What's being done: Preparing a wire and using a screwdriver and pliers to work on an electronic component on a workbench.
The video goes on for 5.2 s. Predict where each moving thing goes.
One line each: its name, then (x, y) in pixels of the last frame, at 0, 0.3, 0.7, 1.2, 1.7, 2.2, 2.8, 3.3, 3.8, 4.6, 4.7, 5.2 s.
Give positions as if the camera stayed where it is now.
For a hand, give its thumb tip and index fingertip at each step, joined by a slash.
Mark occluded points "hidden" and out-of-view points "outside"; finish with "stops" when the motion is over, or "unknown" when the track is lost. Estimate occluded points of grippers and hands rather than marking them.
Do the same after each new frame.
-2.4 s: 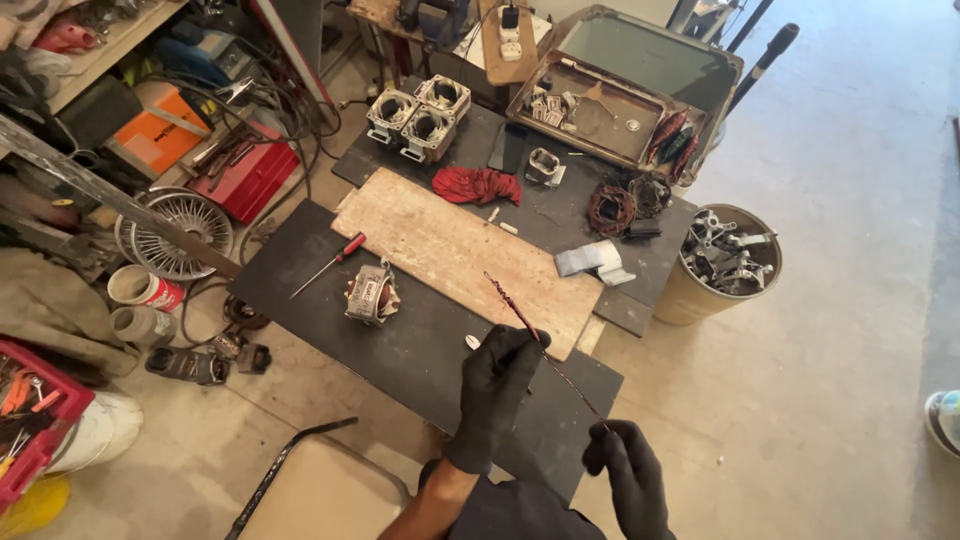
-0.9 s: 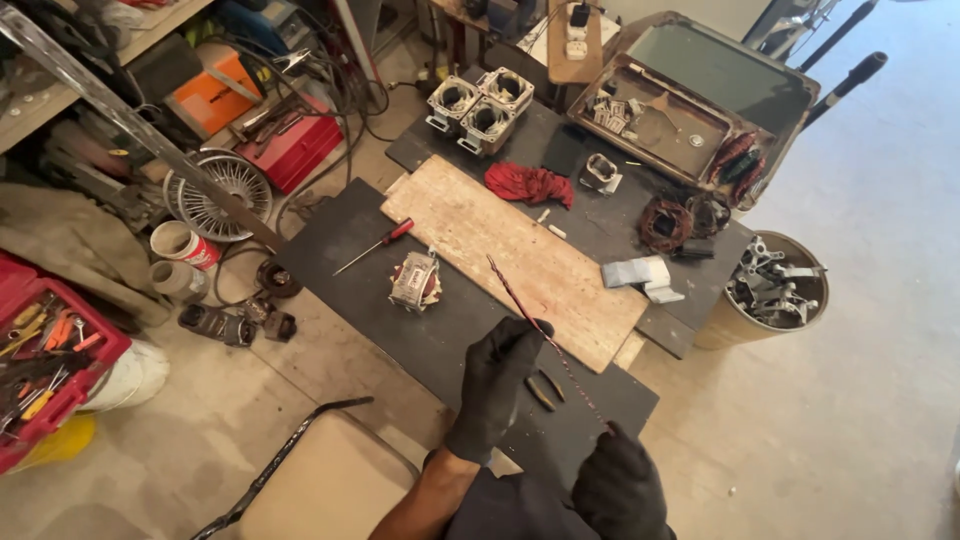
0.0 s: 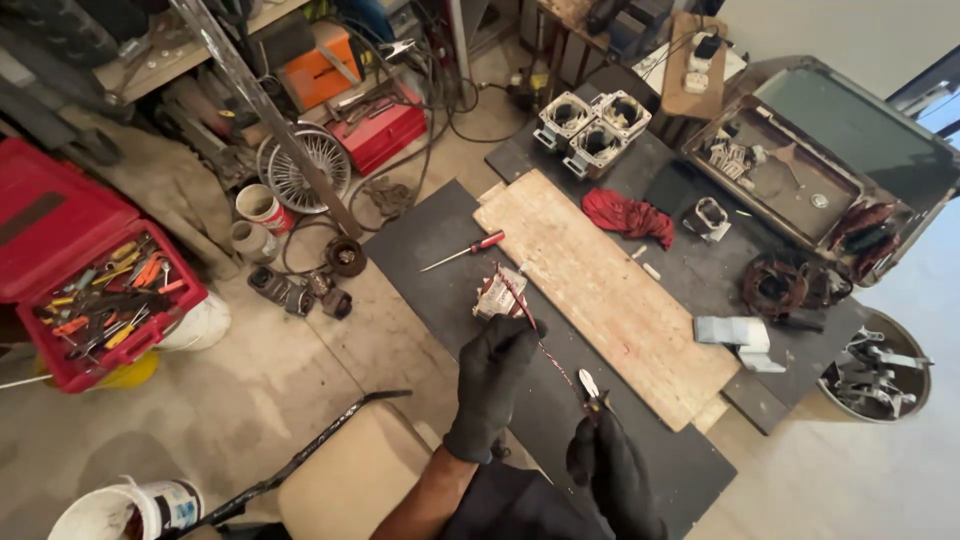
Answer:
twisted copper wire bundle: (538, 336) (577, 342) (619, 348) (696, 399) (713, 446) (679, 361) (600, 277) (594, 276) (599, 284) (592, 292) stops
left hand: (532, 332)/(543, 329) (569, 329)/(574, 338) (624, 347)/(629, 347) (707, 394)/(707, 400) (724, 447)/(735, 445) (695, 363)/(699, 366) (602, 282)/(608, 286) (597, 278)/(608, 274) (603, 278)/(609, 276) (590, 271)/(603, 275) stops
right hand: (604, 415)/(602, 407) (633, 431)/(630, 468) (663, 460)/(635, 463) (742, 513)/(724, 507) outside/(741, 535) (716, 472)/(679, 463) (629, 365)/(629, 407) (613, 381)/(602, 412) (620, 395)/(632, 382) (609, 414)/(591, 424) (607, 398)/(599, 438) (606, 406)/(617, 395)

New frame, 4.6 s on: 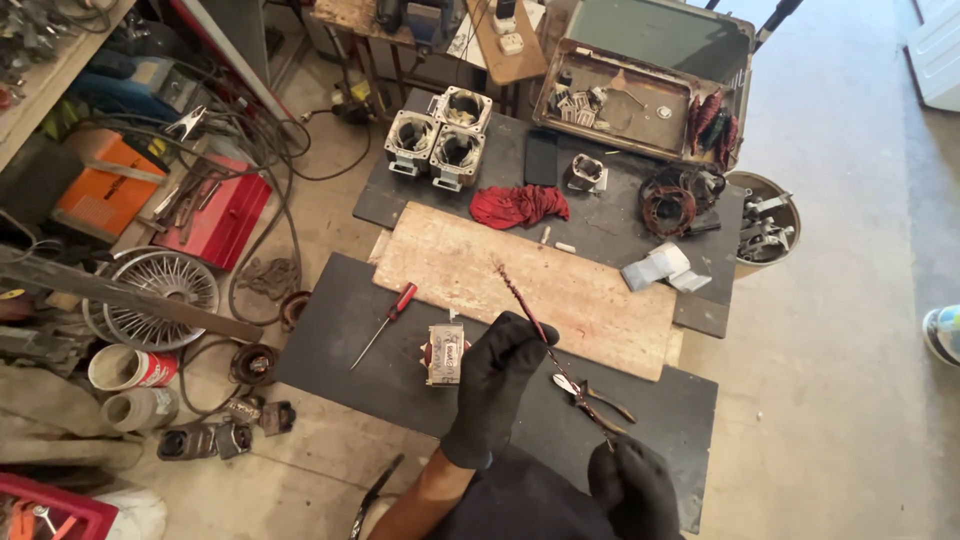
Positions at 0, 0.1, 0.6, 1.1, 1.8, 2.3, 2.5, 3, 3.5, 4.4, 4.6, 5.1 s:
left hand: (543, 346)/(555, 338) (544, 346)/(554, 341) (544, 341)/(552, 338) (536, 341)/(541, 336) (546, 338)/(555, 334) (542, 332)/(549, 328) (539, 331)/(543, 327) (540, 327)/(546, 321) (541, 327)/(551, 328) (534, 328)/(540, 323) (535, 326)/(542, 323) (548, 333)/(553, 330)
right hand: (620, 448)/(609, 465) (615, 444)/(629, 488) (613, 440)/(616, 422) (590, 437)/(574, 426) (604, 453)/(615, 468) (588, 428)/(606, 467) (592, 424)/(573, 416) (611, 412)/(584, 411) (608, 421)/(622, 477) (609, 420)/(588, 419) (610, 424)/(592, 416) (597, 428)/(598, 407)

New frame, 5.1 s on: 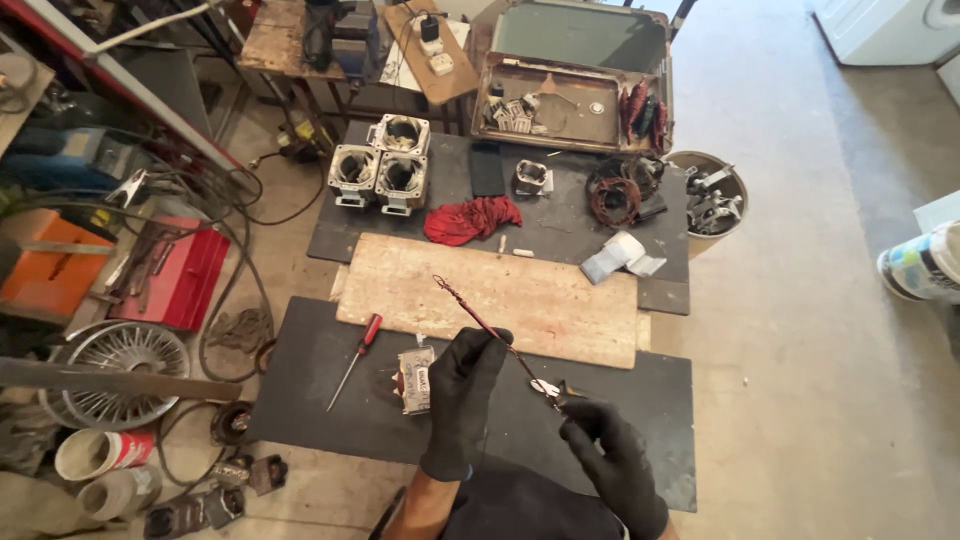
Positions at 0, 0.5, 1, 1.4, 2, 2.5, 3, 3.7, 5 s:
twisted copper wire bundle: (502, 343) (511, 344) (522, 359) (549, 372) (581, 400) (529, 385) (453, 340) (482, 350) (451, 354)
left hand: (501, 343)/(506, 339) (506, 345)/(512, 339) (517, 352)/(521, 348) (544, 368)/(554, 363) (591, 423)/(591, 409) (525, 393)/(531, 385) (438, 337)/(447, 328) (484, 354)/(487, 349) (442, 350)/(448, 347)
right hand: (568, 427)/(566, 406) (579, 422)/(566, 448) (571, 449)/(571, 437) (615, 453)/(621, 494) (675, 466)/(647, 479) (628, 449)/(610, 479) (541, 401)/(519, 409) (552, 427)/(547, 428) (519, 424)/(520, 438)

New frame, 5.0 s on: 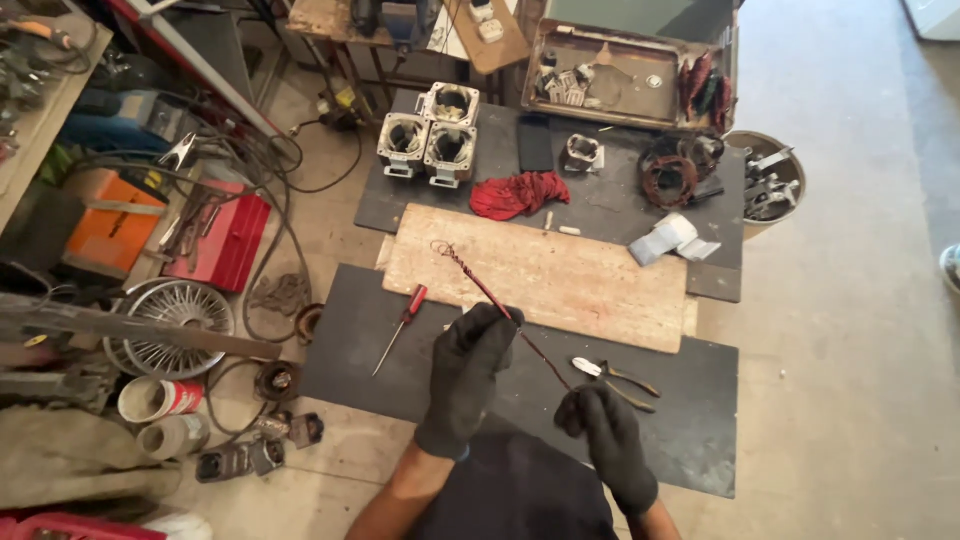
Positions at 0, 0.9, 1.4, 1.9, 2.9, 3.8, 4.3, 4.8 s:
twisted copper wire bundle: (514, 327) (532, 337) (531, 347) (534, 355) (548, 348) (546, 350) (505, 336) (516, 319)
left hand: (508, 323)/(514, 320) (528, 335)/(533, 328) (525, 350)/(532, 345) (528, 352)/(538, 345) (537, 343)/(546, 341) (531, 345)/(542, 340) (496, 331)/(506, 329) (513, 320)/(524, 321)
right hand: (578, 401)/(577, 414) (622, 398)/(598, 401) (613, 416)/(593, 432) (616, 419)/(618, 460) (604, 433)/(613, 470) (624, 446)/(644, 439) (577, 390)/(594, 438) (571, 401)/(593, 439)

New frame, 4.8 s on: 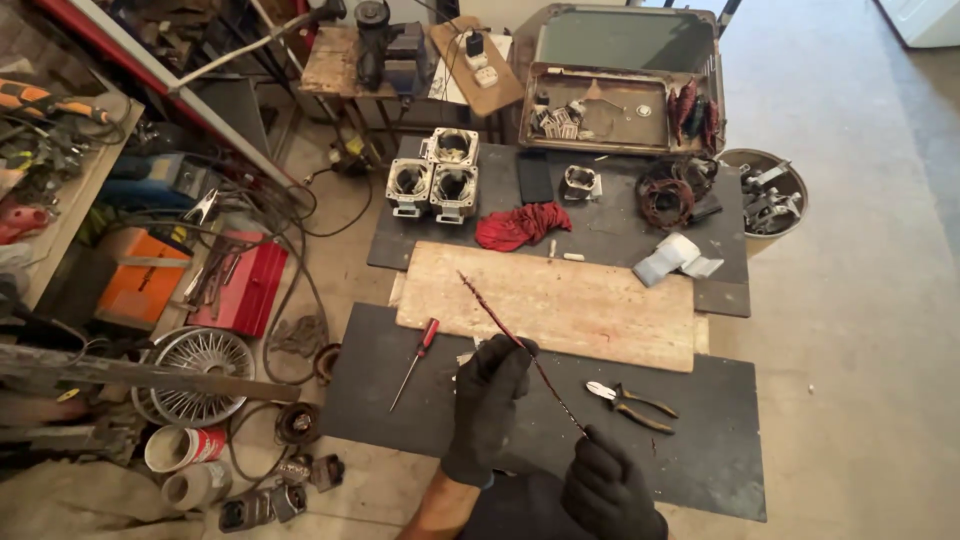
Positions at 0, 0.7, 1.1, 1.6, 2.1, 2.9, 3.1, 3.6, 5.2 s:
twisted copper wire bundle: (526, 351) (573, 367) (551, 370) (509, 344) (524, 340) (556, 377) (554, 370) (501, 356) (541, 346)
left hand: (522, 351)/(533, 352) (569, 369)/(577, 363) (546, 371)/(554, 364) (512, 350)/(515, 343) (526, 337)/(526, 343) (541, 362)/(567, 378) (547, 379)/(553, 384) (504, 362)/(510, 357) (539, 350)/(544, 354)
right hand: (587, 430)/(612, 468) (639, 431)/(663, 470) (633, 418)/(638, 469) (581, 407)/(568, 437) (590, 429)/(579, 448) (648, 437)/(645, 449) (642, 429)/(634, 447) (567, 429)/(560, 464) (602, 454)/(590, 446)

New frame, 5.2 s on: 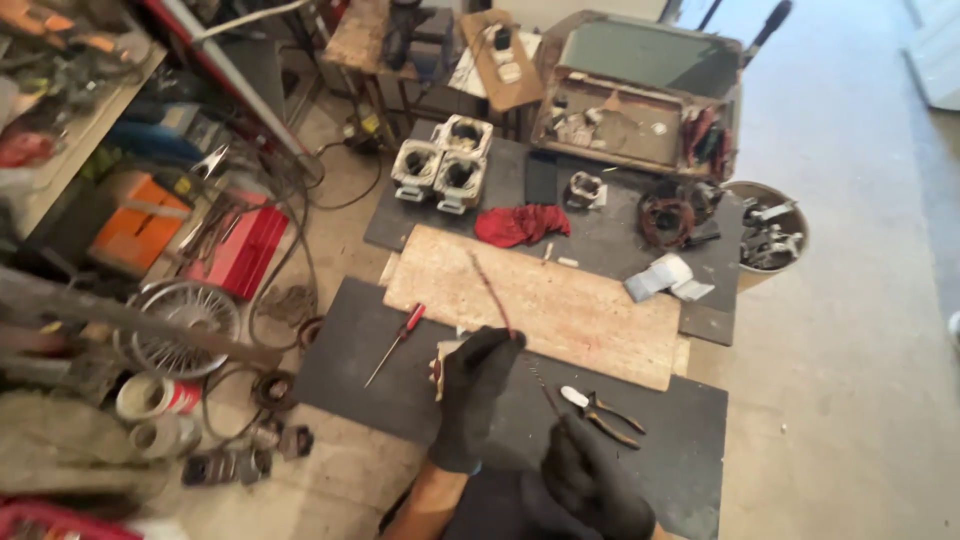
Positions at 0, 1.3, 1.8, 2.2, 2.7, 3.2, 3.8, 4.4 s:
twisted copper wire bundle: (518, 341) (555, 358) (537, 365) (479, 341) (477, 340) (535, 363) (514, 350) (517, 349)
left hand: (514, 343)/(518, 347) (556, 365)/(563, 360) (538, 365)/(540, 362) (477, 340)/(478, 344) (483, 348)/(492, 349) (541, 374)/(545, 363) (521, 358)/(518, 351) (520, 358)/(520, 352)
right hand: (562, 454)/(553, 445) (621, 458)/(619, 510) (585, 455)/(609, 489) (546, 409)/(568, 449) (539, 412)/(548, 451) (601, 445)/(597, 454) (562, 455)/(568, 473) (574, 435)/(559, 452)

